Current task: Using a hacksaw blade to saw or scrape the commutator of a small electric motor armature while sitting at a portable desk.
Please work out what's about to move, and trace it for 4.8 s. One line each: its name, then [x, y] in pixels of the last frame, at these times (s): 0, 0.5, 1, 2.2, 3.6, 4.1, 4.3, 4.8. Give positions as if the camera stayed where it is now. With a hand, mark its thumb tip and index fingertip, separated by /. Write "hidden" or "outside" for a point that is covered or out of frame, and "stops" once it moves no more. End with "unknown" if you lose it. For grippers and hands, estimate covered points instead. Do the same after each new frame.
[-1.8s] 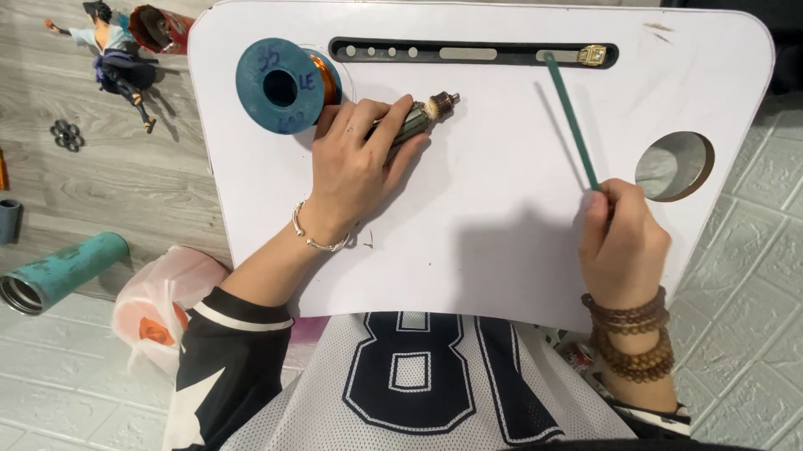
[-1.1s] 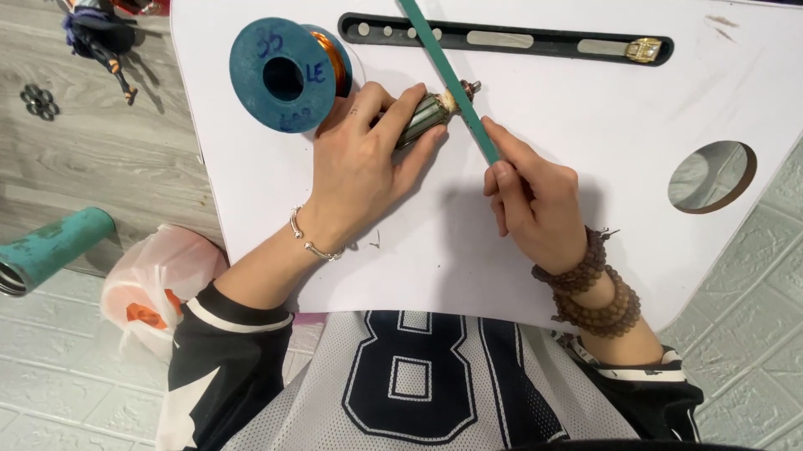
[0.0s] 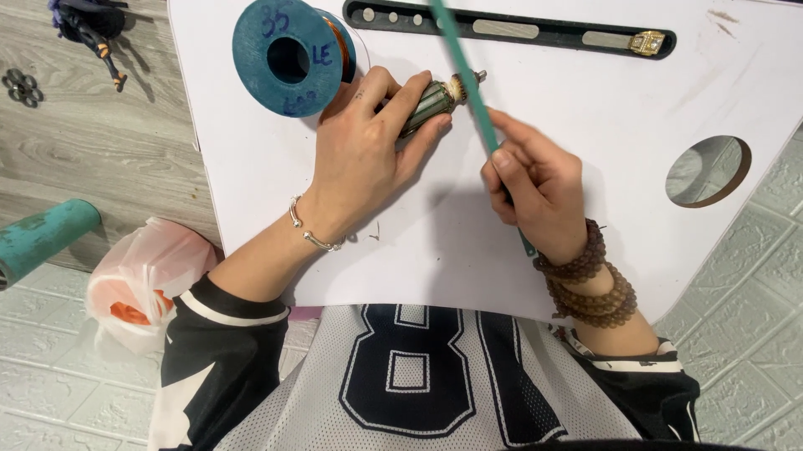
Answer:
green hacksaw blade: [478, 110] [451, 72] [404, 64] [401, 65] [520, 134] stops
electric motor armature: [427, 105] [425, 105] [428, 105] [428, 104] [444, 210] [460, 234] [462, 233] [456, 239]
left hand: [443, 111]/[427, 72] [442, 111]/[427, 69] [436, 108]/[418, 80] [439, 111]/[419, 80] [461, 224]/[440, 178] [475, 244]/[451, 207] [475, 245]/[455, 208] [475, 251]/[449, 213]
right hand: [496, 154]/[486, 111] [454, 103]/[454, 88] [466, 97]/[464, 85] [471, 91]/[465, 78] [515, 246]/[522, 217] [504, 242]/[524, 251] [505, 245]/[519, 252] [490, 255]/[497, 258]

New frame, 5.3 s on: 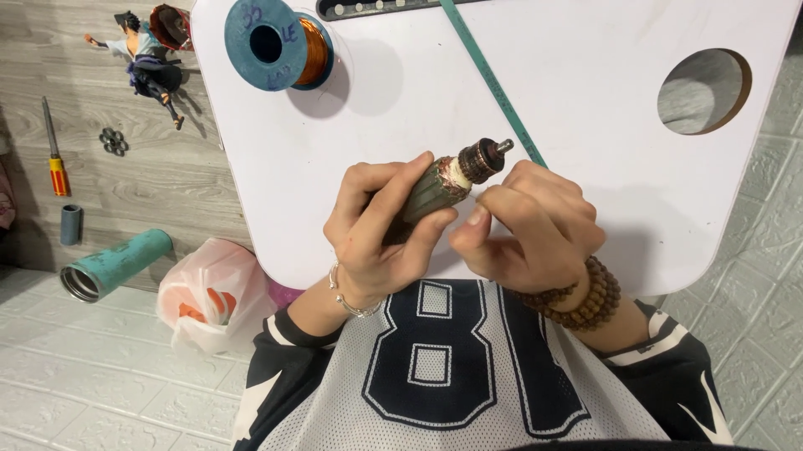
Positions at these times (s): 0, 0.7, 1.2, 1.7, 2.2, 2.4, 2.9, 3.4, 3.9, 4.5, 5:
electric motor armature: [433, 192] [436, 196] [449, 205] [457, 190] [458, 192] [474, 198] [492, 200] [500, 212] [503, 218] [506, 213] [517, 211]
left hand: [454, 206]/[422, 158] [451, 215]/[445, 163] [461, 225]/[458, 172] [445, 200]/[463, 162] [428, 190]/[466, 162] [471, 216]/[473, 168] [463, 246]/[427, 156] [474, 274]/[446, 204] [464, 258]/[445, 214] [469, 277]/[449, 197] [472, 255]/[480, 241]
right hand: [471, 203]/[477, 204] [472, 205]/[473, 205] [502, 211]/[503, 218] [543, 179]/[552, 171] [527, 181]/[527, 163] [542, 215]/[522, 128] [565, 214]/[540, 163] [573, 215]/[556, 165] [565, 223]/[557, 170] [556, 210]/[569, 136] [565, 199]/[555, 153]

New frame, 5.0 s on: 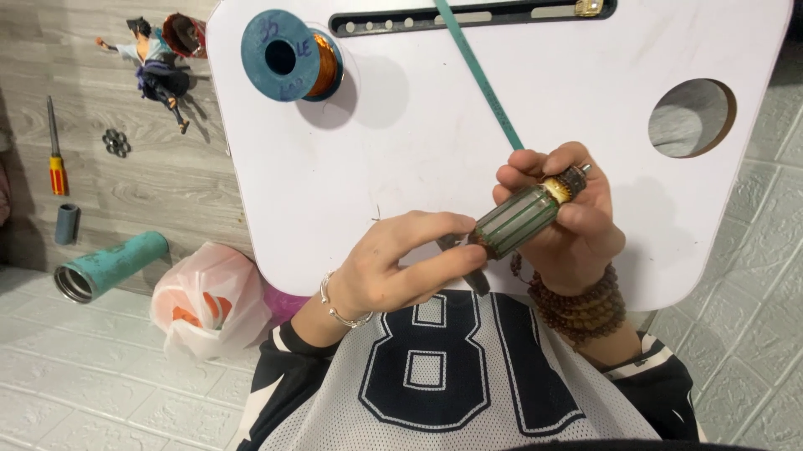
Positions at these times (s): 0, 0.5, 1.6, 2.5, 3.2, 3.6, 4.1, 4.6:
electric motor armature: [516, 220] [503, 219] [498, 221] [494, 220] [492, 226] [480, 233] [478, 239] [486, 239]
left hand: [473, 262]/[481, 248] [475, 269]/[456, 197] [444, 236]/[446, 213] [467, 251]/[468, 269] [448, 241]/[438, 206] [448, 227]/[435, 198] [450, 223]/[437, 194] [457, 253]/[439, 202]
right hand: [560, 211]/[551, 167] [552, 227]/[568, 193] [559, 243]/[562, 163] [544, 208]/[506, 167] [545, 252]/[535, 198] [521, 277]/[526, 217] [514, 285]/[522, 229] [542, 273]/[529, 215]

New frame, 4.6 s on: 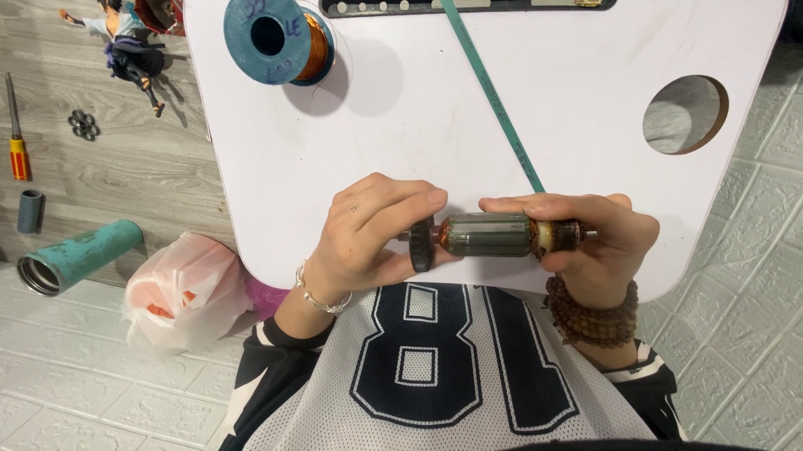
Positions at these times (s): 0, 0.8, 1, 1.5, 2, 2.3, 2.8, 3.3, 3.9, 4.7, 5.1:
electric motor armature: [489, 234] [486, 237] [488, 239] [482, 237] [473, 256] [472, 272] [472, 242] [472, 256] [444, 247] [435, 229] [433, 210]
left hand: [458, 248]/[443, 196] [458, 286]/[441, 196] [457, 294]/[441, 190] [449, 305]/[432, 194] [422, 294]/[428, 196] [411, 294]/[437, 205] [466, 286]/[439, 213] [472, 303]/[448, 232] [379, 243]/[434, 201] [368, 200]/[442, 198] [370, 190]/[440, 191]
right hand: [546, 269]/[533, 210] [539, 269]/[537, 209] [542, 275]/[541, 212] [534, 262]/[529, 217] [524, 298]/[528, 245] [509, 337]/[529, 278] [502, 252]/[498, 207] [477, 289]/[476, 245] [459, 290]/[488, 267] [473, 261]/[480, 268] [473, 239]/[481, 248]

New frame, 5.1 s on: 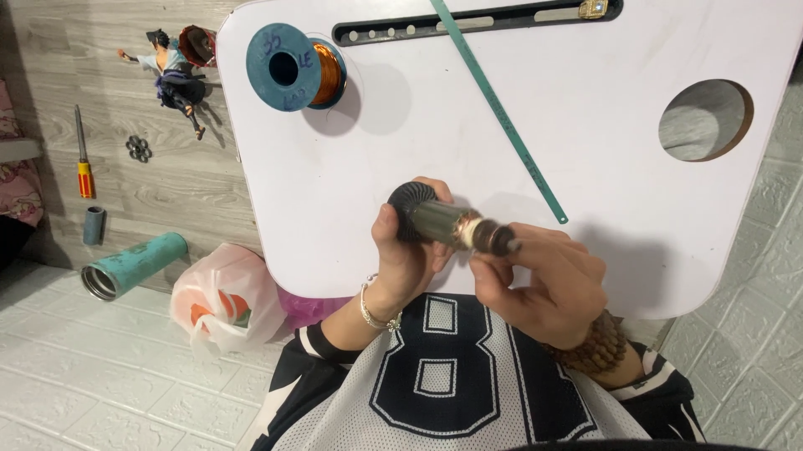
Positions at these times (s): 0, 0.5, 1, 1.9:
left hand: [381, 203]/[451, 203] [380, 198]/[450, 194] [404, 227]/[430, 193] [403, 215]/[433, 194]
right hand: [477, 249]/[485, 257] [488, 252]/[496, 241] [492, 244]/[505, 242] [484, 237]/[498, 190]

